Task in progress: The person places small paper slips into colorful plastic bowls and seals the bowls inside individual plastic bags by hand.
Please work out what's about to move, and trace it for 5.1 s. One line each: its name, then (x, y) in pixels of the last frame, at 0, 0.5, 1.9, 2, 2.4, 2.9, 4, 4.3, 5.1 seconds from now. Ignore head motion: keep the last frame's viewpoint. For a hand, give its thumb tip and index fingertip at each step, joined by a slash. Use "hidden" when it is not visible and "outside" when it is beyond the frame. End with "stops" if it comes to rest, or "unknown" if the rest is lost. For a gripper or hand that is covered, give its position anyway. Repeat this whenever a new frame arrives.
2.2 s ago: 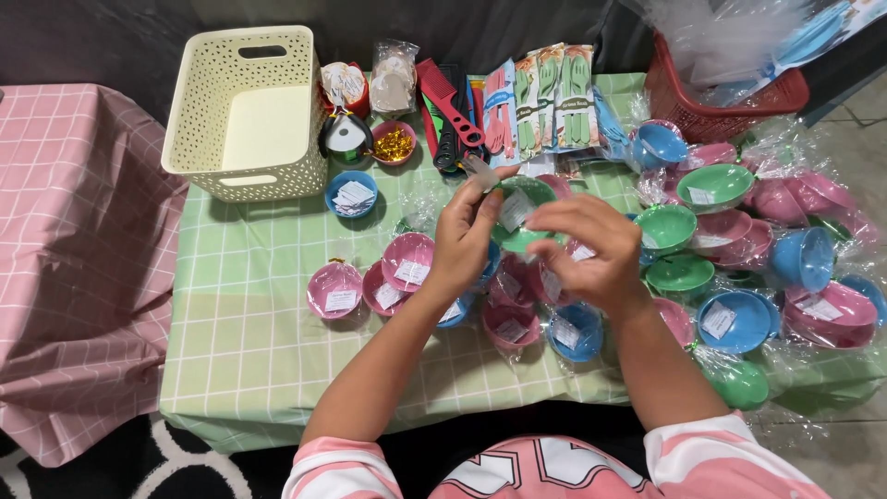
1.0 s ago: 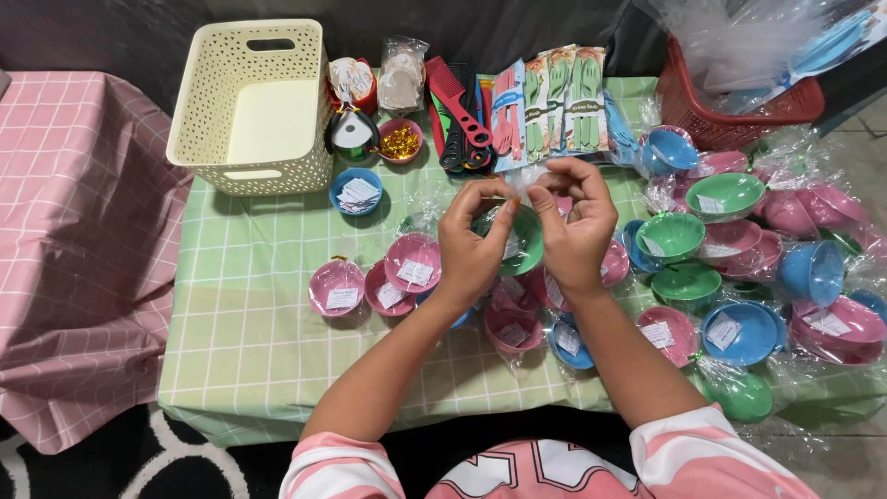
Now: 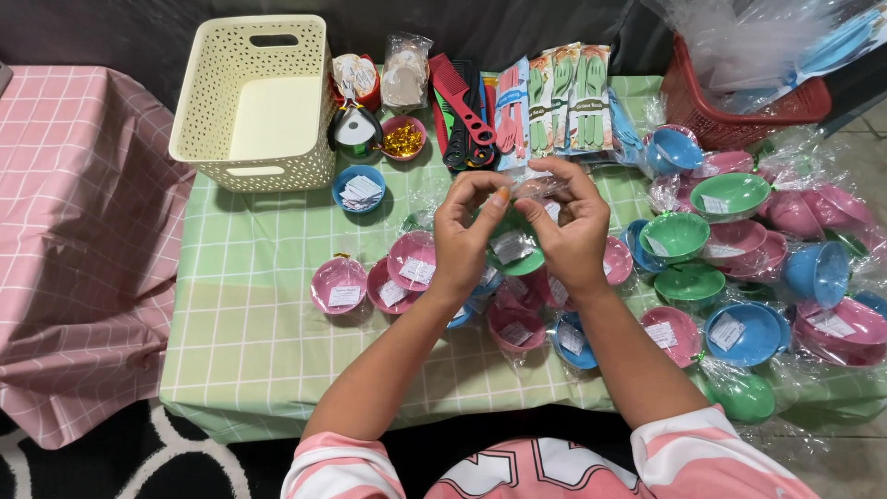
green bowl in clear bag: (514, 243) (513, 248) (525, 250) (523, 248) (514, 238) (535, 250) hidden hidden hidden
green bowl in clear bag: (675, 236) (675, 236) (675, 236) (675, 236) (675, 236) (669, 247) (535, 272) stops
left hand: (510, 193)/(508, 185) (499, 188)/(495, 183) (537, 215)/(534, 216) (528, 210)/(526, 213) (512, 200)/(511, 204) (520, 220)/(521, 189) (529, 240)/(538, 233) (533, 242)/(536, 236) (533, 241)/(527, 248)
right hand: (513, 201)/(533, 160) (513, 203)/(546, 161) (531, 184)/(535, 188) (529, 194)/(533, 176) (541, 220)/(586, 139) (650, 255)/(654, 229) (531, 319)/(539, 302) (539, 228)/(546, 221) (519, 207)/(525, 211)

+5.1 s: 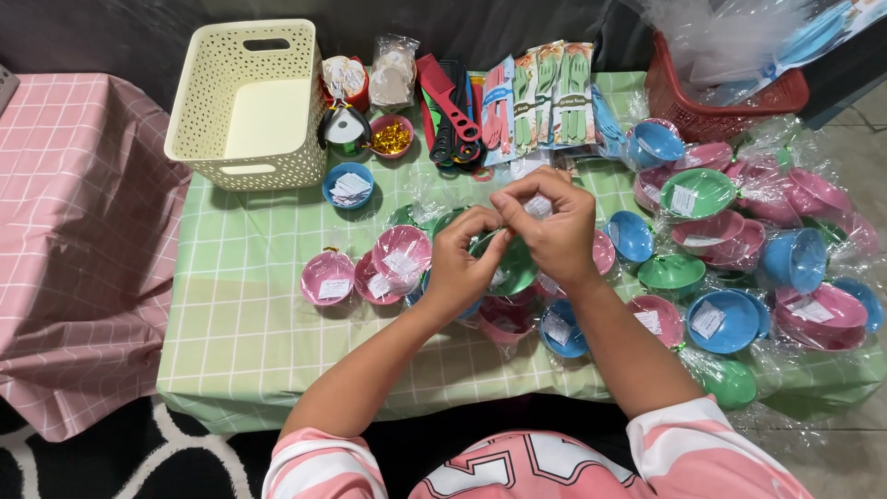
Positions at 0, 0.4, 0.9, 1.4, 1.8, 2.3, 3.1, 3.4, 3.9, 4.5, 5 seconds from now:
green bowl in clear bag: (504, 261) (497, 259) (499, 246) (497, 247) (496, 242) (489, 245) (474, 226) (478, 234) stops
blue bowl in clear bag: (629, 236) (629, 236) (629, 236) (629, 236) (629, 236) (629, 236) (630, 227) (610, 203) (486, 199) (485, 203) (497, 211)
left hand: (510, 228)/(504, 235) (508, 228)/(505, 214) (499, 218)/(489, 207) (498, 219)/(490, 214) (499, 221)/(492, 213) (481, 211)/(480, 213) (463, 195)/(443, 153) (469, 202)/(461, 167) (488, 158)/(492, 151) (487, 163)/(483, 162) (503, 182)/(500, 181)
right hand: (493, 195)/(499, 199) (490, 194)/(496, 192) (509, 209)/(519, 151) (503, 216)/(515, 159) (502, 213)/(519, 158) (501, 212)/(514, 163) (639, 250)/(630, 232) (636, 237)/(619, 220) (523, 226)/(497, 228) (494, 151)/(496, 153) (487, 168)/(488, 140)

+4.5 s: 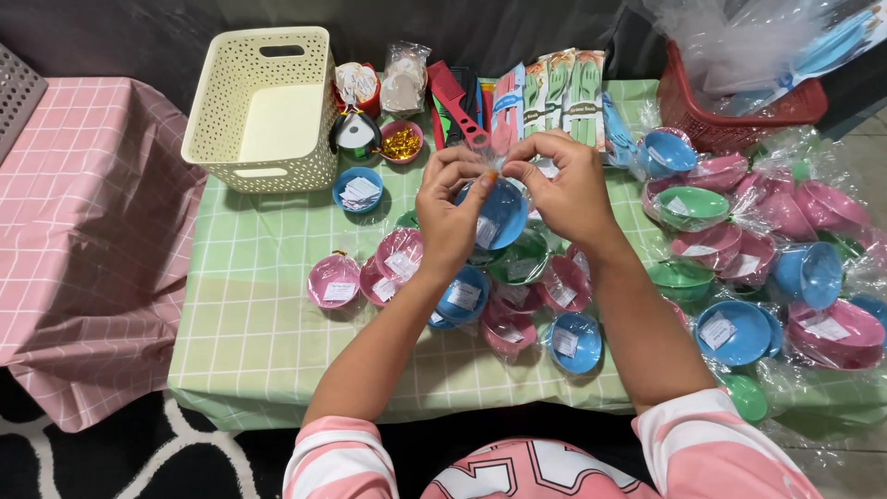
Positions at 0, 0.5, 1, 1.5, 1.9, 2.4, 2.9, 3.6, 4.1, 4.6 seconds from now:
blue bowl in clear bag: (493, 212) (505, 218) (501, 211) (494, 212) (511, 225) (514, 225) (534, 224) stops
blue bowl in clear bag: (667, 154) (667, 154) (667, 154) (667, 154) (666, 150) (664, 146) (633, 138) (500, 211) (477, 210) (478, 210)
left hand: (496, 173)/(493, 172) (512, 192)/(509, 191) (505, 189)/(505, 187) (496, 185)/(492, 189) (509, 202)/(508, 189) (512, 207)/(493, 152) (544, 220)/(501, 150) (489, 188)/(494, 174) (488, 183)/(492, 189) (500, 191)/(504, 190)
right hand: (503, 161)/(506, 163) (496, 178)/(498, 151) (495, 149)/(499, 154) (505, 169)/(504, 147) (599, 126)/(599, 99) (659, 168)/(666, 152) (638, 166)/(645, 147) (513, 161)/(516, 145) (495, 158)/(498, 164) (522, 168)/(513, 166)

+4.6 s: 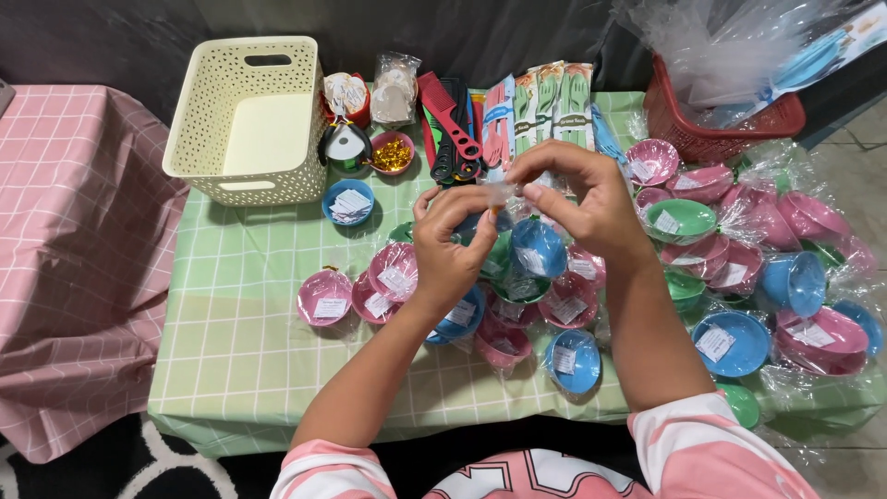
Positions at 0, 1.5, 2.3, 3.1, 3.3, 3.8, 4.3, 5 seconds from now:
blue bowl in clear bag: (478, 229) (492, 240) (487, 235) (493, 231) (492, 231) (497, 229) (495, 233) (492, 234)
left hand: (498, 208)/(502, 207) (477, 195)/(477, 198) (506, 211)/(499, 211) (508, 212)/(504, 216) (508, 217)/(500, 222) (506, 211)/(502, 213) (504, 210)/(502, 214) (473, 195)/(472, 208)
right hand: (521, 185)/(512, 184) (494, 190)/(493, 185) (490, 201)/(486, 185) (486, 194)/(487, 186) (485, 181)/(491, 188) (512, 167)/(504, 162) (508, 187)/(506, 173) (572, 154)/(574, 143)

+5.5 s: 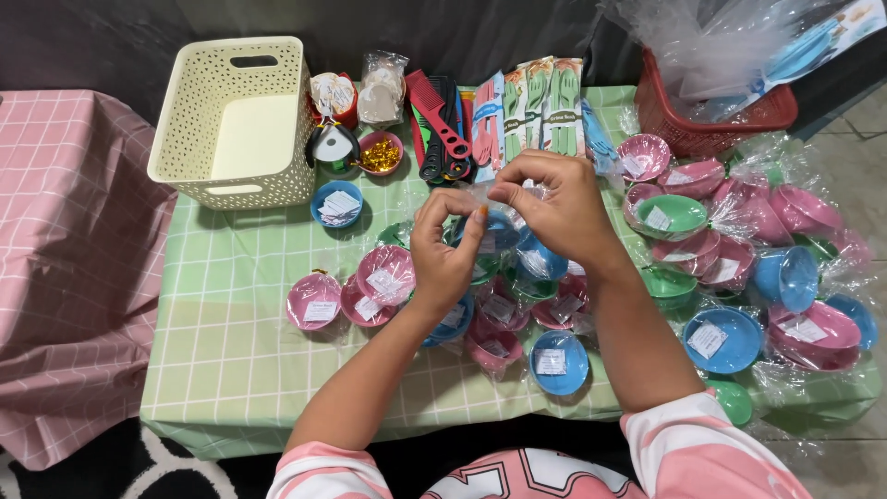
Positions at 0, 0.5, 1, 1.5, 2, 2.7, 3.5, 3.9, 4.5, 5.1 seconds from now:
blue bowl in clear bag: (488, 236) (495, 274) (500, 321) stops
pink bowl in clear bag: (642, 157) (642, 156) (645, 157) (642, 157) (650, 145) (416, 181) (354, 180) (358, 180) (361, 180) (519, 231)
red basket of plastic bags: (714, 111) (714, 111) (714, 111) (714, 111) (714, 111) (723, 114) (679, 113) stops
left hand: (485, 207)/(476, 218) (507, 225)/(497, 228) (503, 225)/(501, 203) (549, 287)/(528, 264) (538, 338)/(528, 279) (416, 196)/(395, 160) (352, 189)/(332, 168) (358, 189)/(336, 166) (357, 190)/(336, 167) (517, 236)/(504, 191)
right hand: (484, 186)/(493, 195) (646, 143)/(654, 140) (664, 149)/(669, 148) (654, 165)/(653, 149) (666, 144)/(672, 135) (634, 123)/(664, 119) (666, 132)/(651, 137) (607, 196)/(613, 153) (600, 172)/(602, 137) (516, 174)/(517, 164)

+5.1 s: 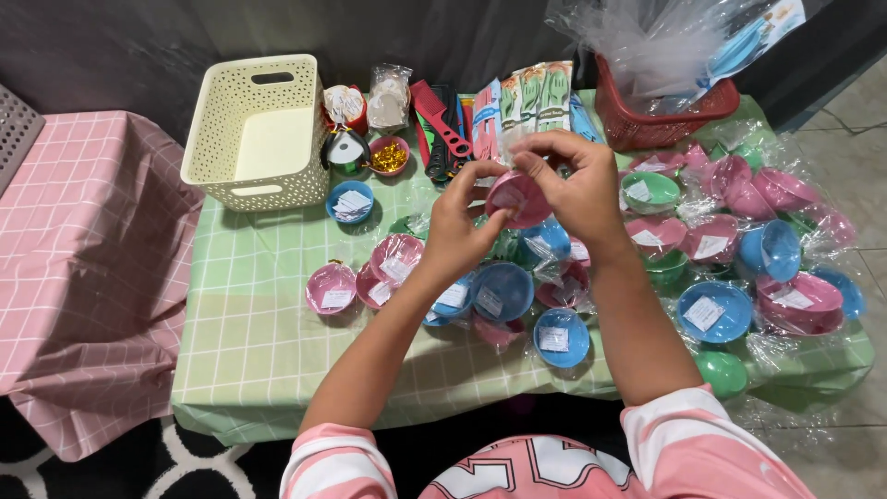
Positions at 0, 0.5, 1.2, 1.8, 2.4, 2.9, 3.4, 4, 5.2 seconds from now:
pink bowl in clear bag: (518, 200) (494, 204) (501, 205) (488, 205) (496, 202) (495, 209) (490, 213) (493, 203) (494, 190)
left hand: (517, 209)/(504, 169) (506, 171)/(500, 173) (511, 183)/(501, 190) (496, 176)/(490, 187) (485, 167)/(485, 161) (490, 169)/(490, 165) (457, 163)/(463, 167) (483, 171)/(476, 163) (479, 168)/(481, 168)
right hand: (513, 150)/(514, 142) (508, 150)/(509, 147) (506, 141)/(511, 154) (494, 159)/(496, 132) (496, 164)/(499, 116) (501, 182)/(489, 133) (493, 185)/(485, 136) (500, 175)/(500, 126) (494, 168)/(490, 135)

